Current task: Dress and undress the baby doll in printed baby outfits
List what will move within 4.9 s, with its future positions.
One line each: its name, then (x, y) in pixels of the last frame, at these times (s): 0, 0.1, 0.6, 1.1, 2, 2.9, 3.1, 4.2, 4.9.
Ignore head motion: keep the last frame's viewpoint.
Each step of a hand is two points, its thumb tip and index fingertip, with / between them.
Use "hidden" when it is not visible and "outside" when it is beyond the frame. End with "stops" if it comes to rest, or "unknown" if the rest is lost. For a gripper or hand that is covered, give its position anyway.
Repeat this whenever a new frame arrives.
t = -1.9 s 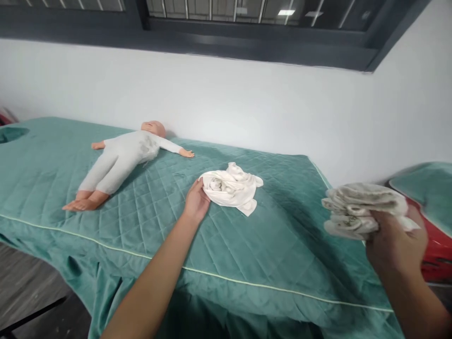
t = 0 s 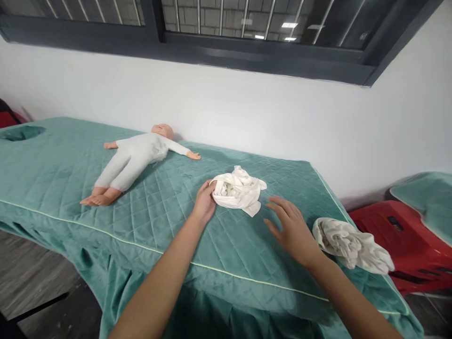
white printed baby shirt: (239, 190) (237, 190) (239, 192) (264, 196) (237, 210) (243, 192) stops
left hand: (219, 180)/(218, 181) (221, 182)/(220, 182) (226, 167)/(233, 160) (207, 146)/(211, 141) (224, 192)/(222, 188) (235, 175)/(228, 164) (234, 172)/(228, 162) (235, 190)/(228, 180) (247, 214)/(249, 201)
right hand: (267, 219)/(263, 207) (251, 204)/(248, 189) (257, 151)/(242, 151) (338, 179)/(313, 173) (242, 196)/(244, 187) (251, 177)/(261, 168) (251, 175)/(259, 169) (249, 196)/(256, 186) (281, 195)/(279, 184)

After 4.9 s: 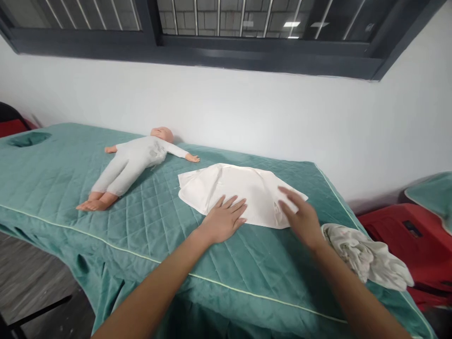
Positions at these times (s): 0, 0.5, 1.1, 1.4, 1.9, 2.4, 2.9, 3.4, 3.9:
left hand: (245, 220)/(249, 206) (274, 234)/(273, 215) (254, 209)/(260, 198) (178, 179)/(171, 180) (176, 168)/(174, 172) (180, 164)/(178, 164) (177, 171)/(182, 161) (174, 174)/(177, 165) (184, 190)/(189, 185)
right hand: (281, 200)/(279, 187) (293, 193)/(295, 194) (302, 185)/(300, 180) (287, 185)/(281, 184) (238, 202)/(239, 190) (224, 198)/(228, 184) (215, 182)/(222, 173) (209, 193)/(213, 180) (194, 242)/(201, 215)

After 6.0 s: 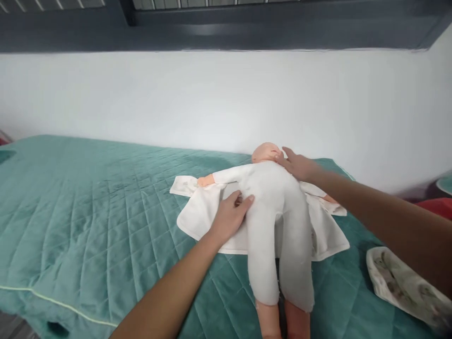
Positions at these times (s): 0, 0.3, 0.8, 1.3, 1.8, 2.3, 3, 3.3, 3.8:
baby doll with white cloth body: (274, 195) (273, 202) (275, 201) (276, 199) (276, 196) (271, 197) (260, 197) (255, 197) (254, 197)
white printed baby shirt: (222, 215) (230, 218) (228, 220) (229, 221) (229, 222) (227, 210) (243, 201) (242, 202) (249, 204)
left hand: (251, 196)/(252, 197) (222, 192)/(221, 188) (209, 186)/(211, 188) (201, 184)/(203, 186) (212, 187)/(217, 187) (206, 191)/(201, 192) (249, 169)/(249, 172) (256, 178)/(255, 175) (243, 236)/(244, 222)
right hand: (275, 153)/(282, 150) (238, 172)/(235, 162) (221, 177)/(220, 172) (216, 190)/(220, 183) (222, 181)/(220, 170) (303, 185)/(305, 179) (286, 191)/(284, 181) (281, 195)/(275, 180) (283, 194)/(280, 183)

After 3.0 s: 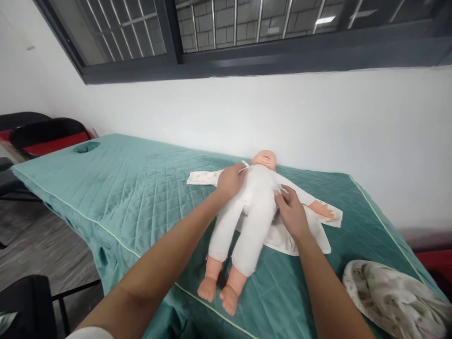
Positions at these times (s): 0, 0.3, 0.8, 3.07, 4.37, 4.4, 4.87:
baby doll with white cloth body: (256, 196) (251, 195) (250, 195) (251, 194) (246, 194) stops
white printed baby shirt: (237, 193) (235, 193) (236, 191) hidden hidden hidden (280, 209)
left hand: (246, 169)/(248, 172) (249, 176)/(251, 175) (226, 213)/(231, 205) (308, 200)/(310, 198) (288, 198)/(290, 198) (289, 198)/(290, 199) (286, 200)/(288, 194)
right hand: (276, 191)/(280, 185) (270, 194)/(271, 183) (272, 193)/(276, 186) unknown

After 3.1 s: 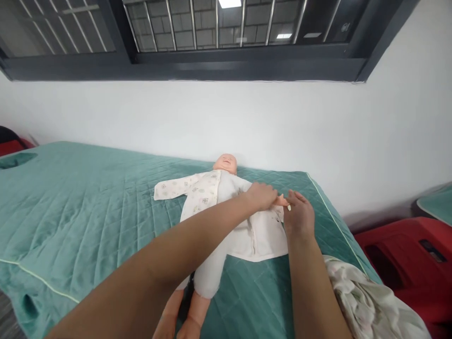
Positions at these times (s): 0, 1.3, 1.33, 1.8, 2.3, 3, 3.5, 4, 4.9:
baby doll with white cloth body: (218, 200) (212, 201) (212, 201) (210, 201) (206, 207) (208, 208) (204, 208) stops
white printed baby shirt: hidden hidden hidden (248, 211) (221, 198) (215, 197) (201, 199) (211, 199) (215, 204)
left hand: (271, 200)/(273, 198) (253, 201)/(256, 200) (254, 201)/(256, 201) (252, 202)/(253, 196) unknown

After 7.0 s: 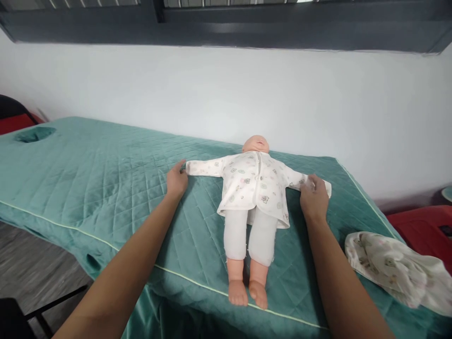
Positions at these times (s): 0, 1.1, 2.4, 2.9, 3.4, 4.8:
left hand: (184, 170)/(185, 161) (224, 214)/(229, 208) unknown
right hand: (303, 184)/(307, 173) (289, 219)/(286, 213) (302, 202)/(299, 215) (304, 205)/(303, 220) (315, 242)/(313, 241) (286, 236)/(276, 234)

